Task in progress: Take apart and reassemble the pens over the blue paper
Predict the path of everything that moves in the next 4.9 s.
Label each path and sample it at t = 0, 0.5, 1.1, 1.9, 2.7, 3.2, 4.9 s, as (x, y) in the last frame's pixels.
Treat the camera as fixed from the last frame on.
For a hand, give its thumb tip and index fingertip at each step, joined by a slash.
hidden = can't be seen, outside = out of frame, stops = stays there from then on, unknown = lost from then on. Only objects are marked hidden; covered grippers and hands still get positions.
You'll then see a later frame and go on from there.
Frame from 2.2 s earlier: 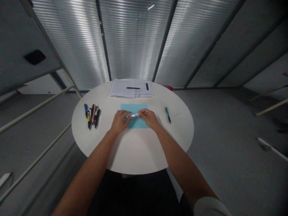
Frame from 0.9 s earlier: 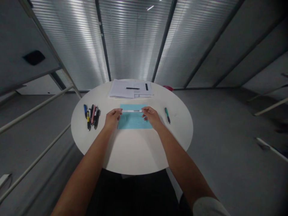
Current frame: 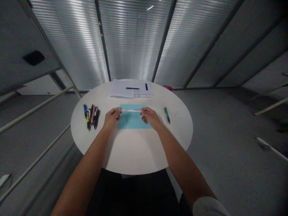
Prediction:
white pen barrel with clip: (135, 111) (136, 111) (137, 111) (136, 111) (137, 112) (137, 112) (146, 112)

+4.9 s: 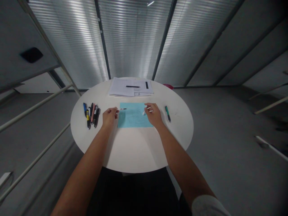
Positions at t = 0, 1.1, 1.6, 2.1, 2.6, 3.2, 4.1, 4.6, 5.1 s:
white pen tip section: (119, 109) (124, 111) (122, 110) (123, 114) (123, 114) (122, 115) (123, 111) (128, 114) (128, 112)
thin ink refill: (127, 109) (132, 113) (143, 110) (142, 108) (135, 114) (135, 113) (137, 109) (135, 113) (135, 110)
left hand: (118, 108)/(117, 111) (123, 110)/(122, 112) (120, 110)/(120, 110) (119, 116)/(120, 113) (120, 116)/(120, 113) (116, 115)/(116, 113) (123, 112)/(124, 111) (128, 115)/(129, 114) (127, 114)/(128, 113)
right hand: (146, 108)/(145, 105) (137, 115)/(136, 113) (152, 101)/(151, 106) (146, 107)/(148, 107) (141, 117)/(139, 117) (148, 111)/(147, 108) (143, 109)/(142, 110) (139, 112)/(140, 110) (146, 108)/(146, 104)

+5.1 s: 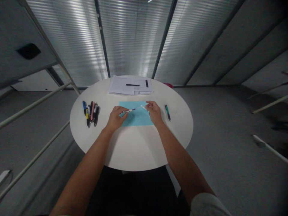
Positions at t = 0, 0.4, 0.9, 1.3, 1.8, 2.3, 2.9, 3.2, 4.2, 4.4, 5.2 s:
white pen barrel with clip: (145, 109) (146, 108) (152, 102) (150, 103) (155, 111) (150, 108) (148, 109) (147, 110) (149, 109) (147, 109) (149, 112)
left hand: (128, 113)/(129, 111) (127, 112)/(128, 111) (125, 110)/(126, 109) (126, 110)/(126, 109) (127, 111)/(128, 110) (126, 111)/(127, 110) (127, 111)/(128, 110) (126, 111)/(127, 110) (127, 111)/(123, 106) (128, 111)/(125, 107) (129, 112)/(127, 109)
right hand: (147, 107)/(146, 102) (148, 110)/(148, 110) (156, 100)/(156, 102) (154, 102)/(154, 102) (156, 103)/(155, 103) (143, 108)/(143, 108) (142, 108)/(142, 109) (140, 109)/(140, 111) (142, 108)/(143, 108) (140, 109)/(140, 109) (143, 105)/(143, 109)

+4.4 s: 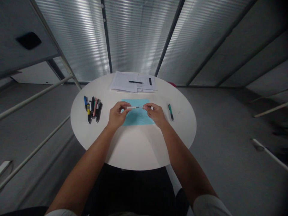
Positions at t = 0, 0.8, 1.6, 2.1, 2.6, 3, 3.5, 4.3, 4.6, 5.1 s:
white pen barrel with clip: (152, 108) (154, 111) (151, 112) (154, 111) (149, 115) (149, 114) (155, 113) (148, 100) (144, 102) (152, 108)
white pen tip section: (131, 107) (132, 108) (131, 108) (131, 107) (131, 108) (132, 108) (131, 107) (137, 114) stops
left hand: (132, 109)/(129, 105) (132, 110)/(130, 107) (132, 110)/(130, 106) (132, 110)/(129, 106) (133, 110)/(130, 107) (133, 110)/(131, 107) (131, 108)/(130, 104) (138, 114)/(139, 114) stops
right hand: (144, 107)/(144, 107) (147, 104)/(147, 107) (144, 105)/(143, 108) (149, 103)/(147, 105) (144, 105)/(142, 109) (144, 104)/(142, 109) (151, 102)/(151, 103) (140, 96)/(137, 94) (135, 100)/(134, 101) (150, 96)/(143, 97)

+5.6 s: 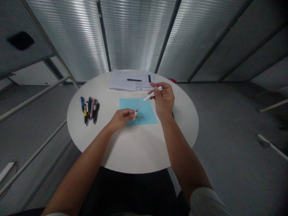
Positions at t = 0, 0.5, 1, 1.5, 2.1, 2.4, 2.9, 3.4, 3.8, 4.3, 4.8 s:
white pen barrel with clip: (153, 94) (148, 97) (141, 102) (142, 105) (141, 103) stops
right hand: (154, 88)/(153, 82) (149, 90)/(148, 87) (142, 100)/(143, 93) (142, 103)/(144, 100) (140, 100)/(146, 100) (138, 102)/(139, 98) (136, 104)/(136, 99) (136, 105)/(139, 104) (136, 106)/(138, 102) (136, 106)/(135, 101) (135, 105)/(138, 104)

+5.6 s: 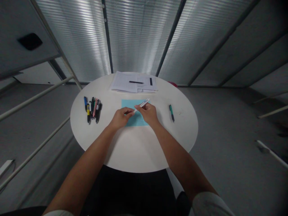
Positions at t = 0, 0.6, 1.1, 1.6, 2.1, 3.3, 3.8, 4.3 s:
white pen barrel with clip: (143, 104) (149, 105) (155, 106) (155, 106) (147, 109) (140, 109) (156, 101) hidden
white pen tip section: (135, 112) (140, 116) (145, 115) (145, 116) (138, 113) (135, 116) (154, 114) hidden
left hand: (134, 114)/(135, 113) (134, 113)/(134, 115) (126, 114)/(127, 112) stops
right hand: (135, 106)/(137, 107) (156, 96)/(151, 108) (163, 96)/(159, 107) (163, 96)/(159, 107) (146, 100)/(142, 107) (132, 112)/(134, 117) (154, 99)/(152, 99) unknown

